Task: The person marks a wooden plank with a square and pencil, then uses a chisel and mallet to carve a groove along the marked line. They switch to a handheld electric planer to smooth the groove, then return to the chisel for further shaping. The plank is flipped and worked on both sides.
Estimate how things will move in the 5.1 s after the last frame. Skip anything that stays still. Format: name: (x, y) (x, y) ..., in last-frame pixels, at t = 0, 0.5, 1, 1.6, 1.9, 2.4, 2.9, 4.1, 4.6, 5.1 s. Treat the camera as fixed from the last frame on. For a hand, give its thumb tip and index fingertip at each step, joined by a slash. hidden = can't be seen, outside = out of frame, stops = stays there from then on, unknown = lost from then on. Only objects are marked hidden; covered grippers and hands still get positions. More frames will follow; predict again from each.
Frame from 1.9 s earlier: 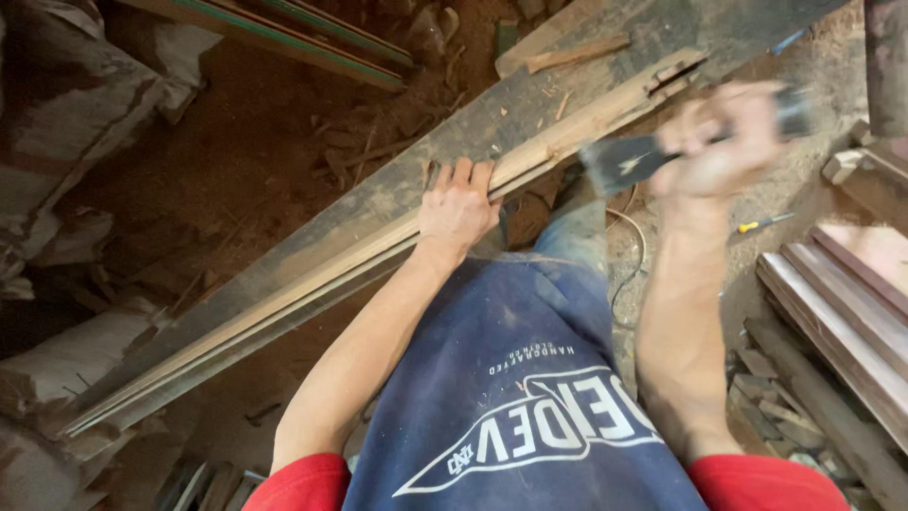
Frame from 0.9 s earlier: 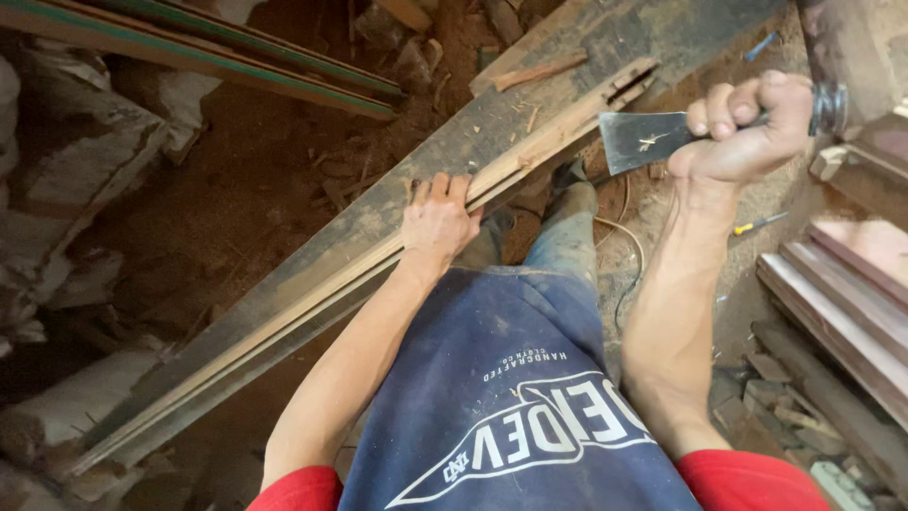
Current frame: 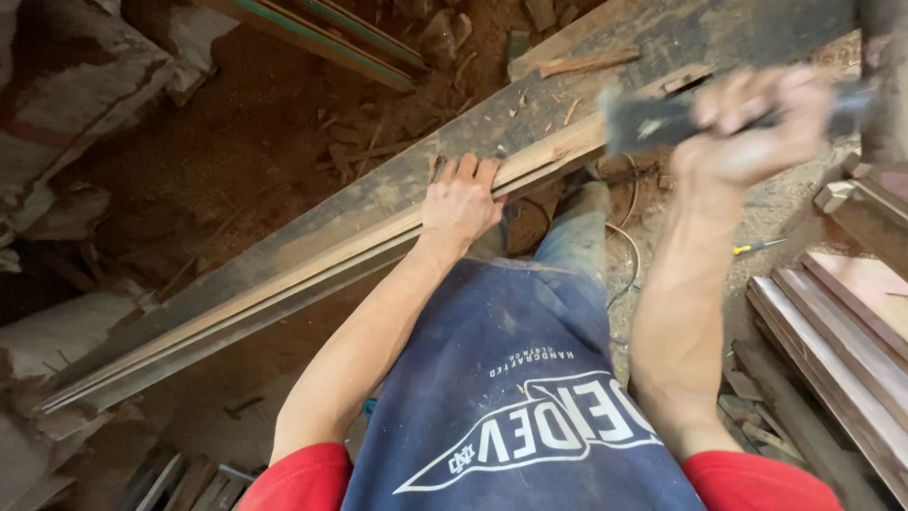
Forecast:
wide-bladed dark metal chisel: (724, 114) (656, 101) (651, 112) (757, 84) (785, 73) (699, 98) (743, 167) (604, 162) (601, 137) (601, 137)
black marking pen: hidden hidden hidden hidden hidden hidden hidden (596, 86) (596, 86) (557, 125)
left hand: (500, 199)/(497, 165) (503, 196)/(497, 161) (500, 202)/(497, 163) (502, 195)/(497, 161) (500, 199)/(494, 166) (502, 194)/(498, 162) (506, 187)/(499, 161) (547, 184)/(537, 188) (535, 159)/(527, 156) (531, 172)/(526, 167)
right hand: (788, 79)/(767, 106) (719, 56)/(714, 72) (720, 80)/(712, 101) (816, 58)/(796, 77) (880, 31)/(831, 61) (771, 50)/(755, 74) (848, 160)/(811, 168) (590, 169)/(596, 164) (578, 104)/(584, 96) (563, 127)/(570, 122)

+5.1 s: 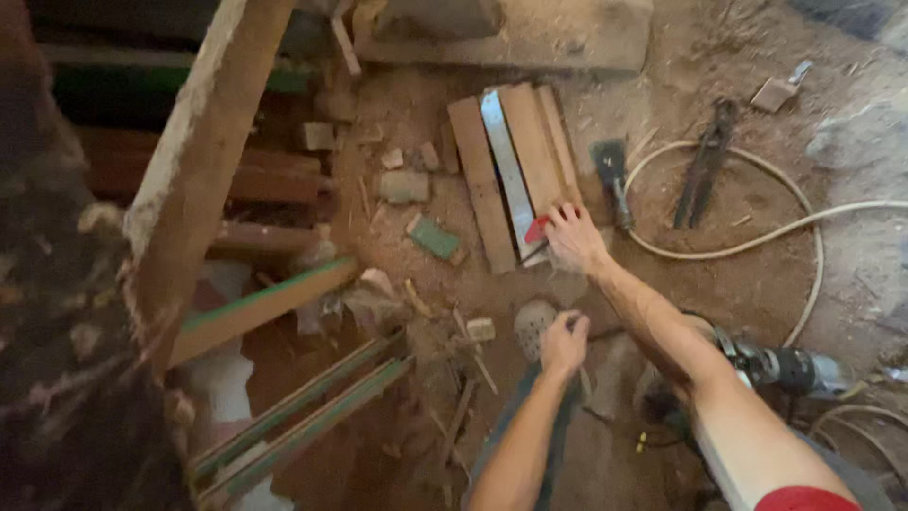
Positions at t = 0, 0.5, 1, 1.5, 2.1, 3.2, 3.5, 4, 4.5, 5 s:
try square with red handle: (519, 199) (587, 313) hidden hidden outside outside outside outside outside outside
black marking pen: (536, 251) (579, 397) hidden hidden hidden hidden hidden hidden hidden hidden
left hand: (584, 316)/(576, 311) (524, 360)/(571, 340) outside outside outside outside outside outside outside outside
right hand: (554, 235)/(554, 221) (583, 385)/(601, 354) unknown

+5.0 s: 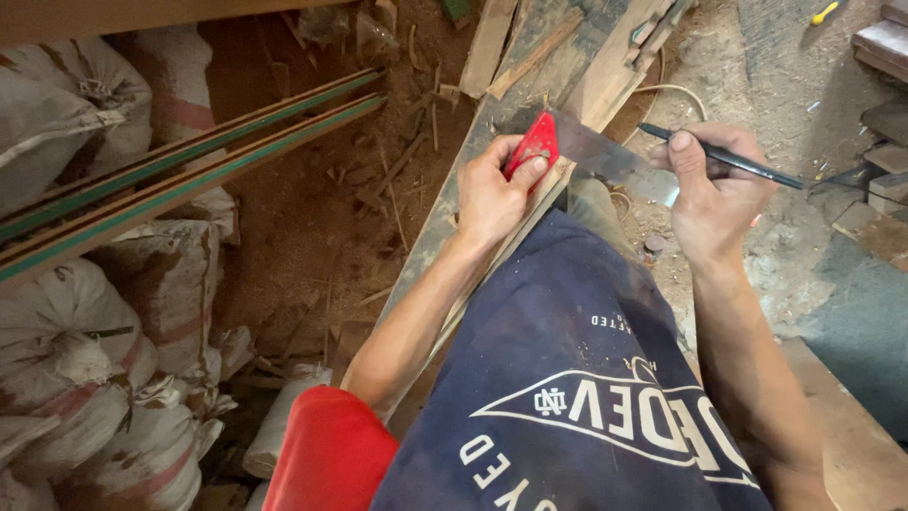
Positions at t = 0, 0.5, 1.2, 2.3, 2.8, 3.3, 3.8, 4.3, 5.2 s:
long plain grooved wooden plank: (511, 238) (511, 238) (511, 238) (511, 238) (417, 332) (382, 387) outside outside outside
try square with red handle: (579, 145) (576, 139) (582, 131) outside stops
black marking pen: (721, 156) (675, 161) (711, 160) hidden (542, 196) (479, 377) (269, 344) outside hidden
long wooden plank with green edge stripe: (191, 187) (191, 187) (191, 187) (191, 187) (191, 187) (191, 187) (191, 187) (191, 187) outside
left hand: (543, 162)/(532, 144) (545, 158)/(531, 139) (542, 154)/(529, 132) (501, 296)/(487, 291) (440, 346)/(407, 354) (414, 429)/(359, 404) outside (241, 367)/(281, 355) outside
right hand: (681, 136)/(689, 134) (636, 145)/(642, 139) (670, 140)/(671, 140) outside (521, 221)/(547, 222) (436, 395)/(431, 367) unknown

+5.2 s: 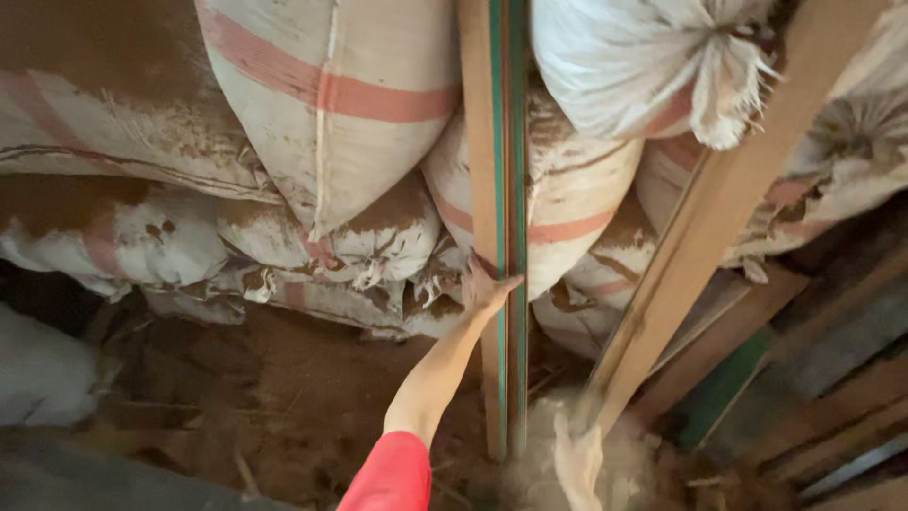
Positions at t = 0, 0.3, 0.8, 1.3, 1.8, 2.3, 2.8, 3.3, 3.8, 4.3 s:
black marking pen: hidden hidden (573, 412) (538, 477) (434, 504) outside outside outside outside outside
long wooden plank with green edge stripe: (490, 234) (504, 223) (528, 285) (404, 435) (375, 446) (593, 507) outside outside outside outside
left hand: (521, 278)/(468, 253) (519, 288)/(482, 270) (566, 358)/(517, 322) (313, 444)/(266, 402) (372, 470)/(324, 403) outside outside outside outside outside
right hand: (558, 416)/(585, 427) (547, 414)/(571, 417) (528, 425)/(559, 406) (498, 485)/(530, 469) (397, 499)/(441, 486) outside outside outside outside outside

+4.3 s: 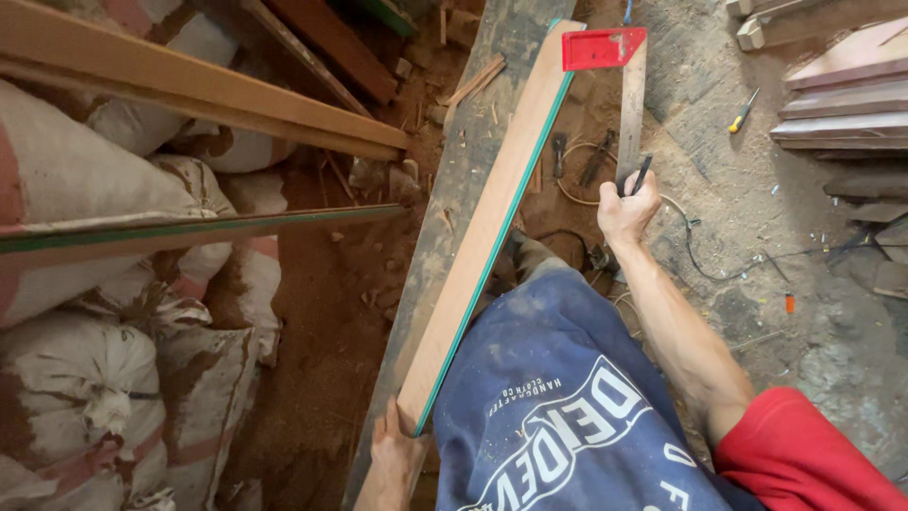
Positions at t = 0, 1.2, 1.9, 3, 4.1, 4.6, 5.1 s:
try square with red handle: (631, 85) (377, 300) (327, 334) (592, 35) (486, 188) (495, 184) (495, 180)
black marking pen: (640, 176) (427, 279) (417, 329) (658, 148) (558, 229) (576, 207) (567, 210)
long wooden plank with green edge stripe: (454, 312) (412, 460) outside (398, 321) (441, 305) (462, 293) (479, 258)
left hand: (427, 430)/(391, 396) (393, 442)/(412, 474) outside (426, 380)/(386, 326) (435, 367)/(420, 354) (486, 314)/(456, 283) (486, 271)/(434, 251)
right hand: (614, 183)/(629, 193) (443, 290)/(450, 275) (419, 347)/(429, 338) (622, 159)/(647, 166) (562, 225)/(573, 222) (579, 202)/(589, 195) (579, 201)/(584, 191)

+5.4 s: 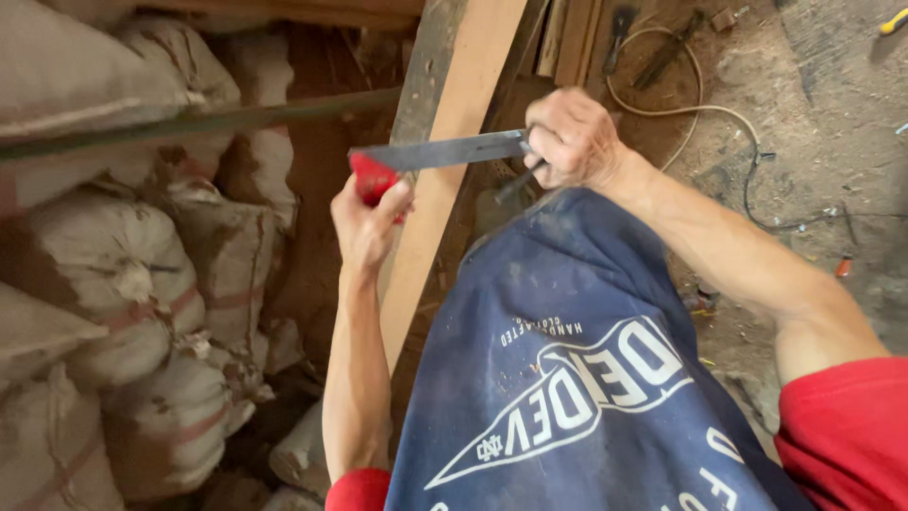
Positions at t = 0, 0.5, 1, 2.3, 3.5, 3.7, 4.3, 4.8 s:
try square with red handle: (426, 156) (404, 77) (439, 65) (436, 59) (474, 53) (514, 25) (632, 132) (644, 224)
black marking pen: (522, 176) (500, 165) (538, 95) (569, 55) outside hidden hidden hidden
long wooden plank with green edge stripe: (426, 213) (426, 213) (448, 200) (436, 182) stops
hatchet with wooden handle: outside outside outside outside outside outside (649, 145) (669, 225)
left hand: (406, 184)/(395, 177) (448, 148)/(441, 143) (509, 164)/(481, 90) (506, 148)/(488, 91) (519, 135)/(506, 101) (532, 125)/(523, 96) (575, 186)/(593, 159) (572, 267)/(583, 239)
right hand: (529, 150)/(550, 145) (471, 189)/(510, 174) (507, 128)/(529, 133) (529, 54)/(537, 53) outside outside (630, 203)/(609, 145) (641, 232)/(640, 226)

